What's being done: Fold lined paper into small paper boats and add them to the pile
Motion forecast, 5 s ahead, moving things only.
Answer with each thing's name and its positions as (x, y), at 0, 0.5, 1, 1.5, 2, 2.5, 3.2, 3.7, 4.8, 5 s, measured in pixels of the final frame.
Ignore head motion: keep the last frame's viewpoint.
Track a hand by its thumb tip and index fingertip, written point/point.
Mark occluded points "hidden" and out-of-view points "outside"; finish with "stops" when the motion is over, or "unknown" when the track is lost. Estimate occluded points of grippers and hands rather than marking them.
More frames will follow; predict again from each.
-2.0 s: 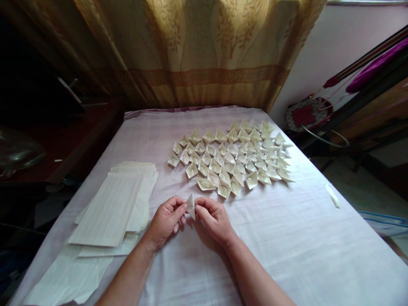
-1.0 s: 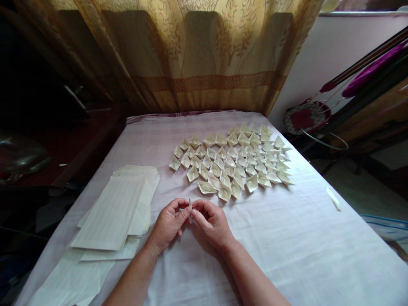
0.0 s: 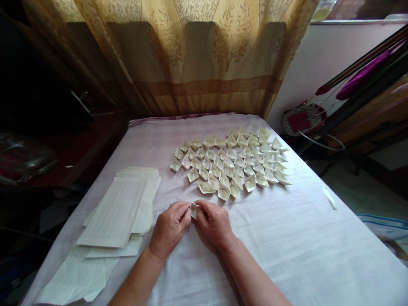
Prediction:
small folded paper boat: (193, 210) (193, 214) (194, 215) (193, 216) (193, 217) (193, 215) (193, 215) (191, 213) (197, 223) (197, 224)
left hand: (188, 211)/(193, 206) (185, 218)/(192, 210) (185, 224)/(195, 212) (183, 224)/(195, 213) (182, 225)/(195, 212) (183, 226)/(193, 213) (187, 233)/(194, 219) (189, 214)/(188, 210) (194, 223)/(195, 226) (197, 228)/(197, 228)
right hand: (200, 209)/(194, 205) (201, 213)/(194, 213) (202, 215)/(194, 214) (198, 227)/(190, 219) (197, 230)/(190, 220) (197, 229)/(191, 220) (199, 232)/(190, 218) (199, 227)/(190, 219) (201, 227)/(200, 226) (204, 224)/(202, 226)

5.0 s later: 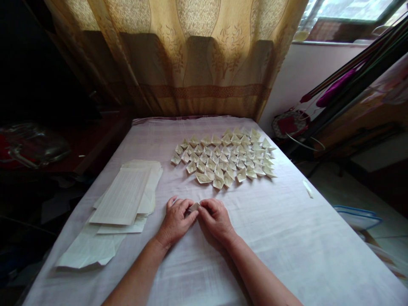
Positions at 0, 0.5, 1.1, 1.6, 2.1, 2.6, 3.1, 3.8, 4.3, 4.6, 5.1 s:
left hand: (194, 210)/(194, 211) (196, 213)/(190, 218) (196, 212)/(194, 213) (194, 207)/(193, 211) (192, 204)/(191, 210) (186, 200)/(187, 204) (180, 202)/(181, 205) (194, 213)/(193, 213) (192, 208)/(191, 210) (191, 207)/(191, 208) (187, 205)/(187, 207)
right hand: (200, 207)/(199, 208) (201, 207)/(199, 210) (200, 207)/(199, 211) (198, 208)/(197, 210) (200, 205)/(198, 209) (205, 201)/(204, 204) (206, 204)/(203, 206) (206, 205)/(203, 206) (207, 205)/(203, 201) (198, 208)/(197, 210) (197, 206)/(200, 209)

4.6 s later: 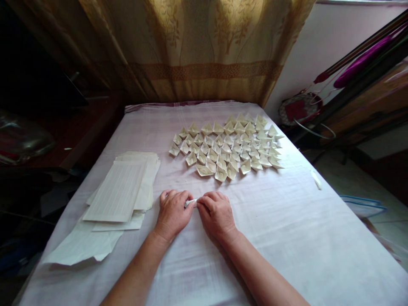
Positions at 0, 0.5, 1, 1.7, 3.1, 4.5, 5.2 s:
left hand: (191, 202)/(191, 203) (187, 200)/(187, 202) (187, 199)/(187, 201) (187, 199)/(187, 201) (183, 208)/(186, 205) (182, 209)/(185, 210) (183, 206)/(182, 206)
right hand: (198, 203)/(197, 205) (197, 200)/(201, 204) (197, 198)/(199, 201) (202, 200)/(199, 201) (204, 204)/(202, 195) (193, 205)/(191, 209) (195, 202)/(193, 205)

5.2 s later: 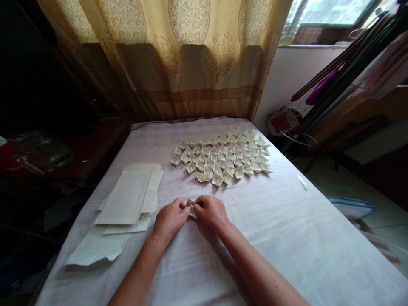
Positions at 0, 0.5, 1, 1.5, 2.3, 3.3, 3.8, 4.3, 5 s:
small folded paper boat: (192, 209) (193, 203) (196, 202) (195, 201) (195, 203) (176, 141) (176, 143) stops
left hand: (185, 209)/(185, 210) (185, 206)/(185, 199) (188, 206)/(192, 204) (185, 204)/(192, 190) (192, 207)/(193, 206) (177, 187)/(177, 184) (177, 189)/(180, 189) (178, 190)/(181, 188) (182, 194)/(186, 191)
right hand: (196, 205)/(194, 208) (202, 205)/(199, 203) (198, 212)/(196, 210) (202, 208)/(199, 209) (201, 209)/(200, 211) (179, 144)/(178, 144) (179, 143)/(178, 144) (188, 147)/(184, 146) (201, 194)/(195, 192)

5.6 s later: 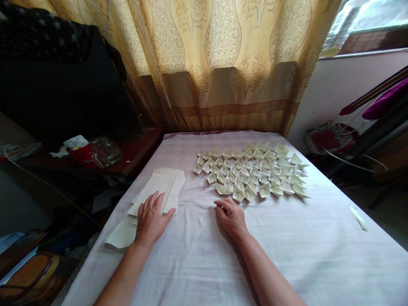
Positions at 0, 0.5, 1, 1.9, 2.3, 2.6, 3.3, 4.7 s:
handwritten paper sheet: hidden hidden hidden (166, 198) (166, 198) (166, 198) (164, 209) (216, 210)
left hand: (169, 208)/(164, 195) (161, 205)/(162, 203) (168, 212)/(170, 203) (151, 197)/(152, 201) (149, 194)/(149, 198) (144, 187)/(145, 193) (156, 198)/(158, 198) (155, 200)/(160, 194)
right hand: (219, 206)/(213, 204) (219, 207)/(212, 205) (217, 207)/(212, 206) (196, 211)/(189, 208) (187, 214)/(180, 209) (177, 215)/(172, 204) (168, 213)/(165, 214) (245, 231)/(231, 222)

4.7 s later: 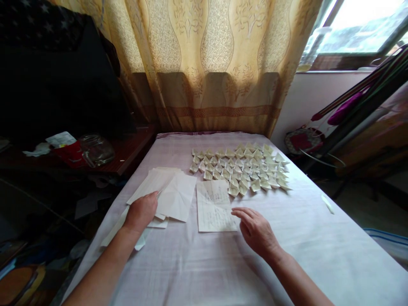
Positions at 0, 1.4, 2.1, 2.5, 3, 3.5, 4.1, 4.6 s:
stack of lined paper: (163, 194) (165, 202) (162, 190) (158, 193) (157, 196) (156, 201) (158, 199) (159, 191)
left hand: (154, 199)/(159, 194) (158, 194)/(156, 189) (155, 177)/(152, 176) (155, 179)/(152, 184) (157, 182)/(152, 183) (157, 187)/(153, 188) (158, 185)/(154, 178) (158, 179)/(155, 171)
right hand: (243, 222)/(229, 215) (183, 197)/(184, 188) (175, 192)/(183, 181) (168, 191)/(177, 179) (169, 192)/(175, 182) (170, 194)/(178, 184) (170, 191)/(180, 181) (170, 189)/(171, 182)

